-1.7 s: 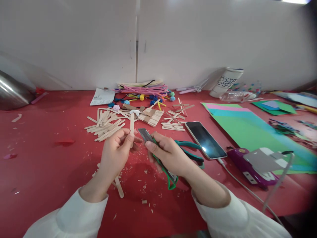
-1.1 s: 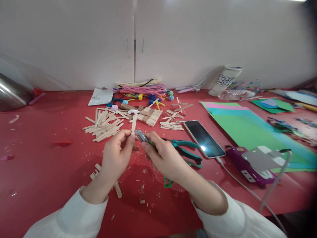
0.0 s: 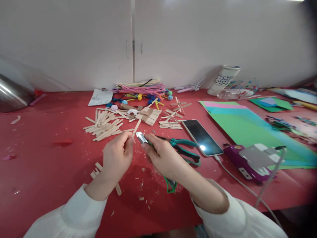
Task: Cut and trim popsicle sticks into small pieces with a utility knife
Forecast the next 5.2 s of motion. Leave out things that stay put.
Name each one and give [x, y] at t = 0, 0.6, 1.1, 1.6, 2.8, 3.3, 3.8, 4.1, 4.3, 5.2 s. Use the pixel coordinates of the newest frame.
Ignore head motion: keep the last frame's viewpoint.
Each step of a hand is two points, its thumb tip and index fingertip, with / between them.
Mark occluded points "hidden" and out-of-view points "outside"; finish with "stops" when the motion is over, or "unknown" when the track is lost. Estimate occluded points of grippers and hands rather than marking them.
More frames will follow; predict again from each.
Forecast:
left hand: [132, 137]/[133, 141] [133, 134]/[134, 139] [135, 134]/[136, 138] [134, 136]/[135, 139] [134, 134]/[134, 137] [134, 134]/[135, 137] [134, 135]/[135, 137] [133, 136]/[135, 140] [132, 138]/[135, 142] [135, 133]/[135, 134]
right hand: [144, 145]/[144, 148] [140, 139]/[137, 142] [143, 142]/[141, 144] [143, 143]/[141, 145] [141, 143]/[142, 147] [142, 143]/[143, 147] [142, 143]/[144, 147] [143, 145]/[142, 147] [144, 146]/[144, 149] [142, 141]/[141, 145]

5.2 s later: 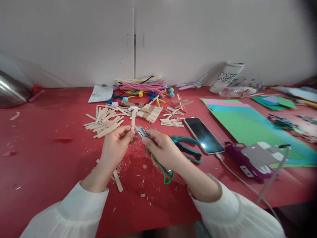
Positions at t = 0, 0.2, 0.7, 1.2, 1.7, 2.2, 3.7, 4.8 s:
green and black utility knife: [154, 152] [153, 149] [153, 149] [152, 149] [153, 149] [153, 150] [153, 148] [158, 158]

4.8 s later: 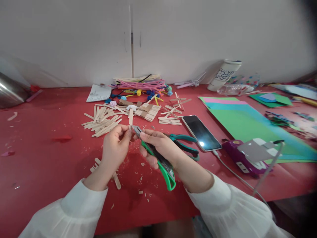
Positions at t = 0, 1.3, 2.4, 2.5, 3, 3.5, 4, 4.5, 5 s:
green and black utility knife: [155, 155] [156, 135] [155, 134] stops
wooden popsicle stick: [131, 123] [146, 131] [145, 130] [146, 130] [139, 125] [143, 126] [144, 128] [139, 124] [144, 128]
left hand: [133, 130]/[133, 134] [142, 140]/[143, 144] [142, 139]/[142, 143] [143, 140]/[143, 144] [141, 132]/[139, 137] [143, 136]/[141, 141] [144, 138]/[142, 144] [140, 133]/[139, 137] [142, 138]/[142, 141]
right hand: [140, 134]/[136, 138] [149, 135]/[150, 138] [147, 133]/[149, 135] [148, 134]/[151, 136] [145, 131]/[149, 138] [145, 131]/[145, 132] [147, 132]/[149, 136] [148, 128]/[150, 133] [146, 132]/[147, 134]

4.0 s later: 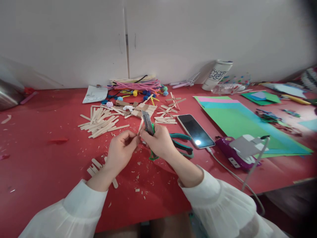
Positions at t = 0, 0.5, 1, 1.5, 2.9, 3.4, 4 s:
green and black utility knife: [150, 132] [153, 131] [151, 131] [152, 130] [146, 141] [146, 141] [148, 145]
wooden popsicle stick: [140, 128] [135, 124] [140, 128] [141, 129] [129, 122] stops
left hand: [140, 138]/[137, 143] [135, 132]/[134, 137] [138, 137]/[137, 141] [146, 136]/[141, 142] [131, 128]/[131, 128] [131, 129]/[130, 129] [129, 131]/[130, 131]
right hand: [142, 132]/[144, 136] [143, 128]/[146, 132] [142, 131]/[143, 134] [144, 134]/[146, 135] [136, 136]/[143, 142] [136, 137]/[140, 140] [137, 139]/[143, 142]

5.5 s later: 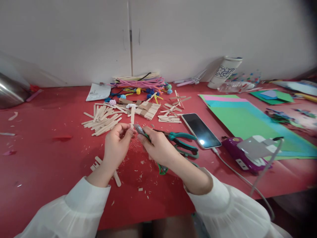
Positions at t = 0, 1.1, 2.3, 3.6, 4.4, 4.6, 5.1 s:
green and black utility knife: [150, 142] [154, 155] [150, 145] [149, 147] [154, 155] [152, 147] [151, 146]
wooden popsicle stick: [132, 120] [133, 122] [133, 121] [131, 121] [132, 121] [129, 122] [128, 128]
right hand: [140, 137]/[144, 140] [138, 137]/[139, 141] [139, 137]/[143, 141] [137, 137]/[141, 141] [136, 135]/[137, 142] [138, 130]/[139, 137] [136, 140]/[143, 141]

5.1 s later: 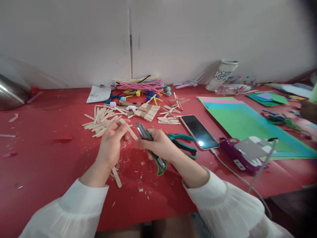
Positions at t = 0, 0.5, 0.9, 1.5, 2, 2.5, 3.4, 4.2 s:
green and black utility knife: [152, 147] [159, 150] [160, 163] [170, 143] [169, 159] [174, 163] [171, 160] [172, 152]
wooden popsicle stick: [129, 130] [134, 154] [137, 160] [137, 161] [141, 159] stops
left hand: [131, 125]/[129, 128] [135, 145]/[131, 147] [135, 146]/[130, 150] [131, 157]/[131, 155] [136, 203]/[143, 163] [131, 208]/[146, 168] stops
right hand: [137, 141]/[143, 143] [151, 154]/[148, 136] [170, 156]/[159, 141] [149, 141]/[150, 140] [148, 159]/[144, 153] [150, 160]/[144, 157] [146, 160]/[142, 159] [148, 155]/[145, 154]

